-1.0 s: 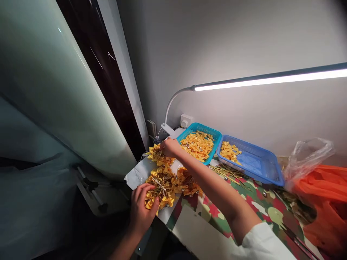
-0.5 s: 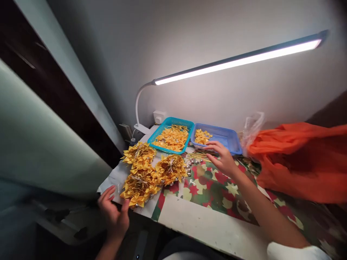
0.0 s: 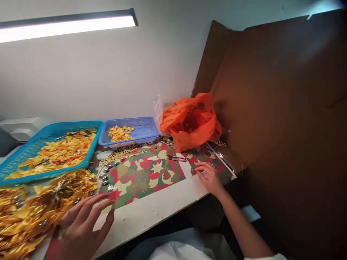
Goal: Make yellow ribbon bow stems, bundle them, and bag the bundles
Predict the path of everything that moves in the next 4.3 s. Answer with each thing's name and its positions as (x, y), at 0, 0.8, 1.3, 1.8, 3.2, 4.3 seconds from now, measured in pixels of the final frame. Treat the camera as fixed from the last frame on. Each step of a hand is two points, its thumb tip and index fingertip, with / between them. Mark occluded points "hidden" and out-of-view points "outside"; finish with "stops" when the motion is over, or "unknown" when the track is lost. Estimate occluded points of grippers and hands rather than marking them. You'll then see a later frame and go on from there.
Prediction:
bunch of loose yellow bows: hidden hidden hidden (176, 127) (161, 159) (157, 166)
left hand: (108, 211)/(112, 203) (181, 132)/(183, 131) (173, 132)/(172, 131) (170, 135)/(166, 132) (135, 154)/(141, 153) (147, 166)/(143, 152)
right hand: (198, 171)/(195, 172) (182, 153)/(179, 148) (171, 129)/(170, 125) (179, 125)/(175, 121) (164, 156)/(156, 149) (181, 132)/(181, 129)

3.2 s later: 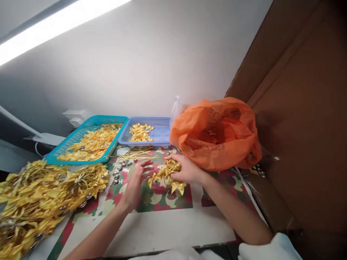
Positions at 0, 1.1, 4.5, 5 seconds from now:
left hand: (142, 164)/(151, 161) (152, 181)/(150, 165) (211, 122)/(219, 111) (158, 174)/(167, 165)
right hand: (172, 175)/(165, 164) (202, 142)/(204, 137) (237, 137)/(236, 137) (201, 154)/(197, 152)

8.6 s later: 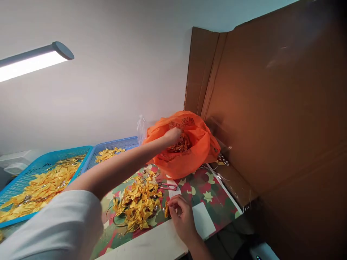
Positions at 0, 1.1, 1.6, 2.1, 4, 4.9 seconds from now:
bundle of yellow bow stems: hidden outside outside outside (174, 156) (182, 145)
bundle of yellow bow stems: outside outside outside outside (188, 136) hidden
left hand: (187, 139)/(188, 134) outside outside outside (173, 144)/(173, 147) (182, 147)/(181, 142)
right hand: (172, 206)/(169, 209) outside outside outside (175, 124)/(175, 121) (192, 174)/(186, 162)

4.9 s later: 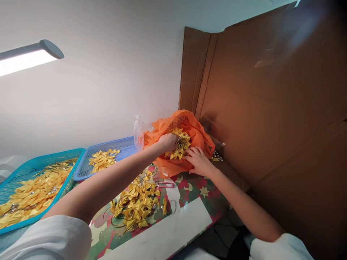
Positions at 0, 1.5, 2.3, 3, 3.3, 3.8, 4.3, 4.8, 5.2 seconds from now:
yellow ribbon bow with gold loop: hidden hidden (99, 217) (90, 218) (89, 220) (104, 212) (105, 213) (102, 206) (100, 214)
left hand: (178, 145)/(178, 141) (89, 221)/(94, 223) (94, 225)/(94, 228) (84, 213)/(89, 208) (84, 216)/(88, 208) (90, 214)/(91, 215) (104, 219)/(106, 216) (85, 214)/(91, 223) (96, 215)/(88, 226)
right hand: (189, 172)/(183, 160) (146, 200)/(144, 201) (172, 212)/(173, 214) (110, 202)/(124, 202) (92, 214)/(98, 194) (112, 203)/(115, 193) (110, 209)/(99, 209) (127, 188)/(128, 178) (110, 208)/(101, 203)

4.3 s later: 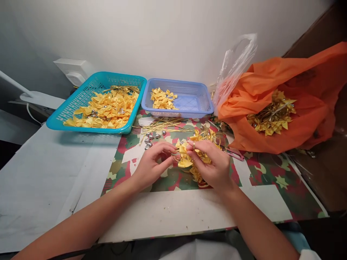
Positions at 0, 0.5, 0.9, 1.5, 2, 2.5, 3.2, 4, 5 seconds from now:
yellow ribbon bow with gold loop: (183, 153) (181, 144) (179, 152) (164, 161) (168, 166) (176, 159) (173, 161) (171, 166) (172, 171)
left hand: (178, 158)/(179, 156) (166, 145)/(167, 156) (174, 151)/(161, 157) (169, 144)/(157, 150) (174, 158)/(160, 155) (170, 155)/(169, 152) (161, 149)/(158, 164) (183, 185)/(187, 150) (187, 186)/(180, 152)
right hand: (192, 152)/(187, 148) (215, 138)/(225, 125) (192, 151)/(188, 142) (167, 183)/(157, 178) (175, 162)/(176, 149) (183, 158)/(182, 157) (180, 161)/(180, 158) (185, 158)/(184, 159) (183, 162)/(176, 164)

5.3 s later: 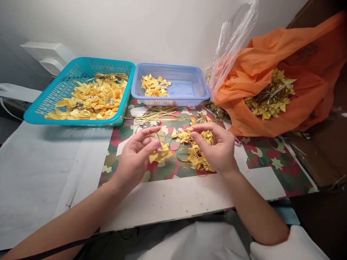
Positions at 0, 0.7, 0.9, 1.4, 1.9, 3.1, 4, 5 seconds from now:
yellow ribbon bow with gold loop: (160, 152) (120, 145) (112, 156) hidden hidden hidden hidden hidden
yellow ribbon bow with silver bell: hidden (160, 147) (162, 148) (140, 138) (161, 146) (166, 155) (166, 144) (164, 150)
yellow ribbon bow with gold loop: hidden hidden hidden (169, 146) (167, 151) (178, 155) (175, 144) (182, 155)
left hand: (161, 139)/(160, 132) (118, 138)/(116, 138) (125, 142)/(110, 145) (130, 127)/(124, 118) (162, 144)/(155, 130) (177, 161)/(179, 155) (166, 145)/(163, 131) (174, 152)/(176, 144)
right hand: (191, 133)/(190, 132) (161, 157)/(160, 144) (159, 154)/(158, 144) (179, 145)/(165, 143) (175, 149)/(163, 147) (184, 139)/(184, 146) (180, 142)/(181, 148) (181, 142)/(178, 143)

